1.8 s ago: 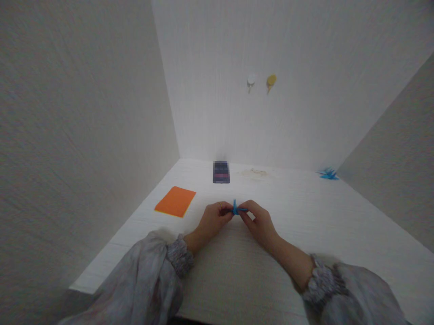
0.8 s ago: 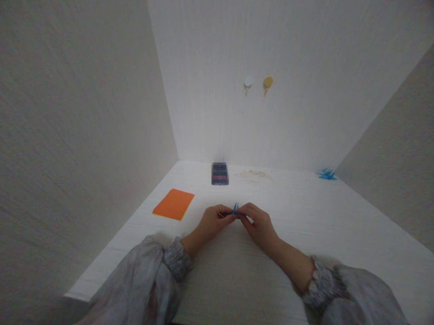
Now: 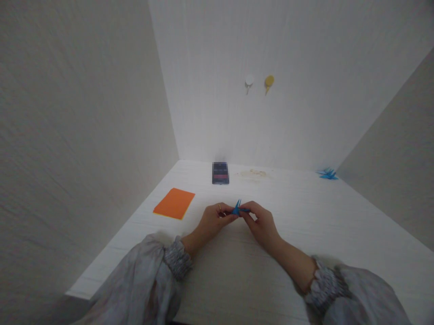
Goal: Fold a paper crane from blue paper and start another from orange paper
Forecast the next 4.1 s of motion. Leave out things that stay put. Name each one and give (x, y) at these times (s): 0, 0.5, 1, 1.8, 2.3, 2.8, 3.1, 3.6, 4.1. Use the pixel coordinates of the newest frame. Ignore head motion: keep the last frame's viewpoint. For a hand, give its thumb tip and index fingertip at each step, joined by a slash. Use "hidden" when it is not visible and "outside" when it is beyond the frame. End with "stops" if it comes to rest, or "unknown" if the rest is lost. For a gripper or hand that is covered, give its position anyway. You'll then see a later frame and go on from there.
left hand: (237, 216)/(237, 213) (238, 215)/(239, 214) (237, 214)/(240, 215) (236, 216)/(236, 212) (237, 215)/(231, 220) (237, 213)/(231, 218) (233, 209)/(229, 212) stops

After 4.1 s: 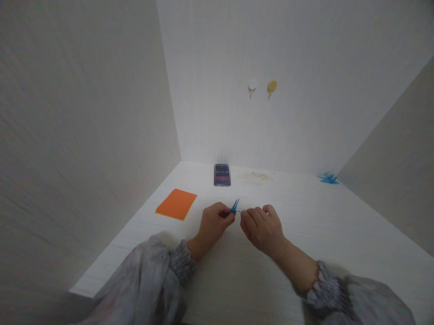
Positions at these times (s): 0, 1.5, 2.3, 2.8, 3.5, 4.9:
blue paper crane: (234, 209) (242, 206) (243, 209) stops
left hand: (234, 213)/(232, 215) (240, 217)/(241, 205) (241, 219)/(242, 221) (242, 221)/(241, 223) (242, 220)/(239, 224) (241, 225)/(235, 223)

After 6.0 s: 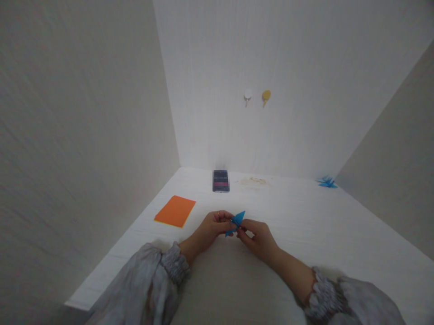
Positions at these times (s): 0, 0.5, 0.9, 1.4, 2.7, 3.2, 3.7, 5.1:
blue paper crane: (237, 222) (238, 230) (237, 238) (236, 236) (238, 229) (237, 228) (238, 215) (233, 216)
left hand: (236, 226)/(237, 220) (239, 235)/(239, 228) (239, 244)/(242, 238) (238, 239)/(237, 230) (234, 229)/(233, 216) (234, 228)/(232, 216) (235, 221)/(229, 207) (231, 212)/(229, 214)
right hand: (239, 230)/(234, 234) (240, 221)/(242, 230) (242, 227)/(245, 235) (238, 226)/(241, 233) (241, 225)/(244, 233) (241, 224)/(244, 232) (243, 215)/(244, 223) (244, 213)/(243, 225)

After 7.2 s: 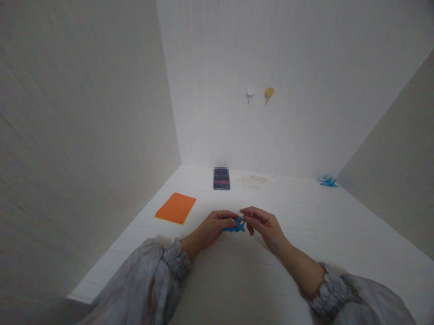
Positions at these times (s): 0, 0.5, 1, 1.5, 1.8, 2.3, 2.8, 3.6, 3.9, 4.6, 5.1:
blue paper crane: (238, 226) (240, 226) (237, 231) (238, 233) (238, 235) (237, 235) (236, 230) (237, 230) (236, 231) stops
left hand: (238, 225)/(242, 219) (239, 226)/(242, 220) (240, 228)/(236, 224) (242, 231)/(243, 226) (242, 232)/(242, 231) (243, 230)/(242, 228) (242, 223)/(240, 223) (242, 219)/(239, 219) (241, 219)/(239, 220) (239, 219)/(238, 221) (240, 221)/(236, 224)
right hand: (246, 218)/(241, 213) (244, 219)/(241, 218) (249, 219)/(243, 216) (246, 224)/(244, 222) (246, 227)/(243, 227) (247, 228)/(243, 228) (247, 226)/(240, 224) (245, 221)/(242, 223) (245, 222)/(242, 223) (241, 224)/(241, 226) (242, 224)/(242, 228)

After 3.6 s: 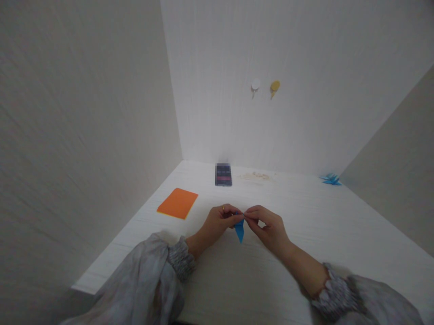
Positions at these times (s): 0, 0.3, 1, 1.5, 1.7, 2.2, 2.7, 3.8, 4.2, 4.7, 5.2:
left hand: (244, 217)/(241, 216) (244, 216)/(241, 217) (241, 216)/(240, 218) (242, 218)/(238, 221) (242, 217)/(239, 219) (244, 218)/(240, 221) (240, 214)/(239, 217) (243, 217)/(241, 220) (243, 216)/(239, 211) (243, 221)/(238, 217) (246, 228)/(243, 224)
right hand: (248, 219)/(244, 220) (247, 220)/(244, 220) (243, 221)/(244, 223) (244, 221)/(244, 225) (244, 220)/(244, 224) (244, 221)/(244, 229) (247, 223)/(244, 228) (242, 220)/(243, 218) (245, 217)/(243, 216) (246, 216)/(247, 221) (249, 206)/(246, 212)

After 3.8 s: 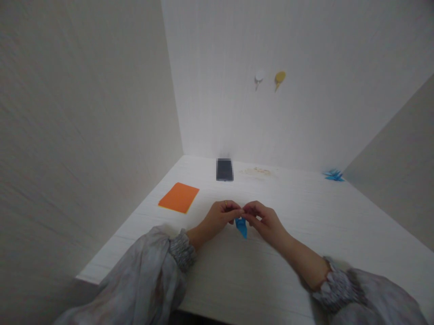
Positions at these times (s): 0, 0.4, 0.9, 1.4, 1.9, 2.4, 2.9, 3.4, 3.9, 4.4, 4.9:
blue paper crane: (241, 225) (244, 222) (242, 221) (245, 222) (240, 214) (240, 228) (242, 228) (241, 223) (241, 223) (240, 222) (239, 217)
left hand: (244, 211)/(242, 214) (244, 211)/(240, 205) (245, 215)/(239, 212) (247, 222)/(244, 218) (236, 197)/(244, 208) (246, 219)/(245, 221) (246, 219)/(246, 221) (244, 213)/(243, 217) (245, 214)/(243, 216) (242, 212)/(242, 215) (241, 206)/(240, 212)
right hand: (243, 214)/(244, 213) (246, 211)/(244, 210) (247, 211)/(248, 215) (250, 201)/(247, 207) (250, 206)/(253, 209) (245, 214)/(248, 219) (247, 213)/(249, 222) (249, 214)/(241, 209) (248, 212)/(240, 215) (248, 209)/(246, 216) (246, 219)/(244, 219)

